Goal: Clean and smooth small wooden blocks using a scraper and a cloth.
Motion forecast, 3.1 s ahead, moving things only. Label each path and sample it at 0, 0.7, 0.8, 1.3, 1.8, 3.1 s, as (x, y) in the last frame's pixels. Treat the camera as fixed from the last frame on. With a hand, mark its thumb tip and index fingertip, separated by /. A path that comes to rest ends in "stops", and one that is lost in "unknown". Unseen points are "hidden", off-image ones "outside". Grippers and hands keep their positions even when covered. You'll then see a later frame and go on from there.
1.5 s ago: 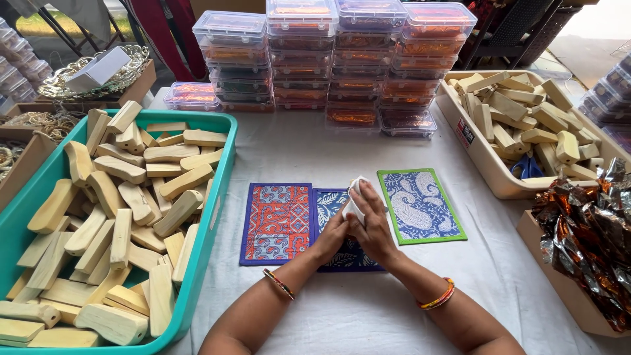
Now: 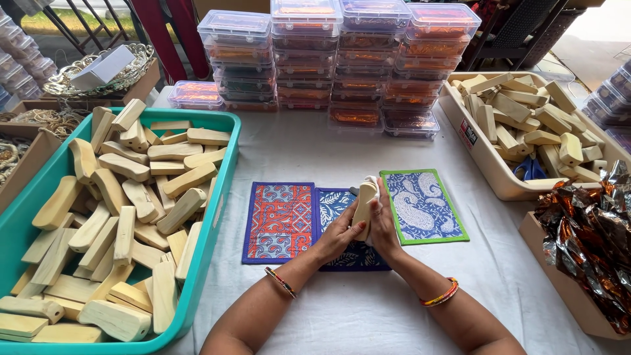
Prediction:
left hand: (365, 222)/(360, 194) (363, 221)/(365, 197) (358, 214)/(361, 193) (356, 212)/(360, 195) (358, 227)/(360, 198) (358, 182)/(373, 183)
right hand: (377, 203)/(381, 180) (382, 200)/(383, 176) (367, 211)/(372, 181) (362, 216)/(366, 183) (372, 197)/(367, 187) (352, 169)/(358, 176)

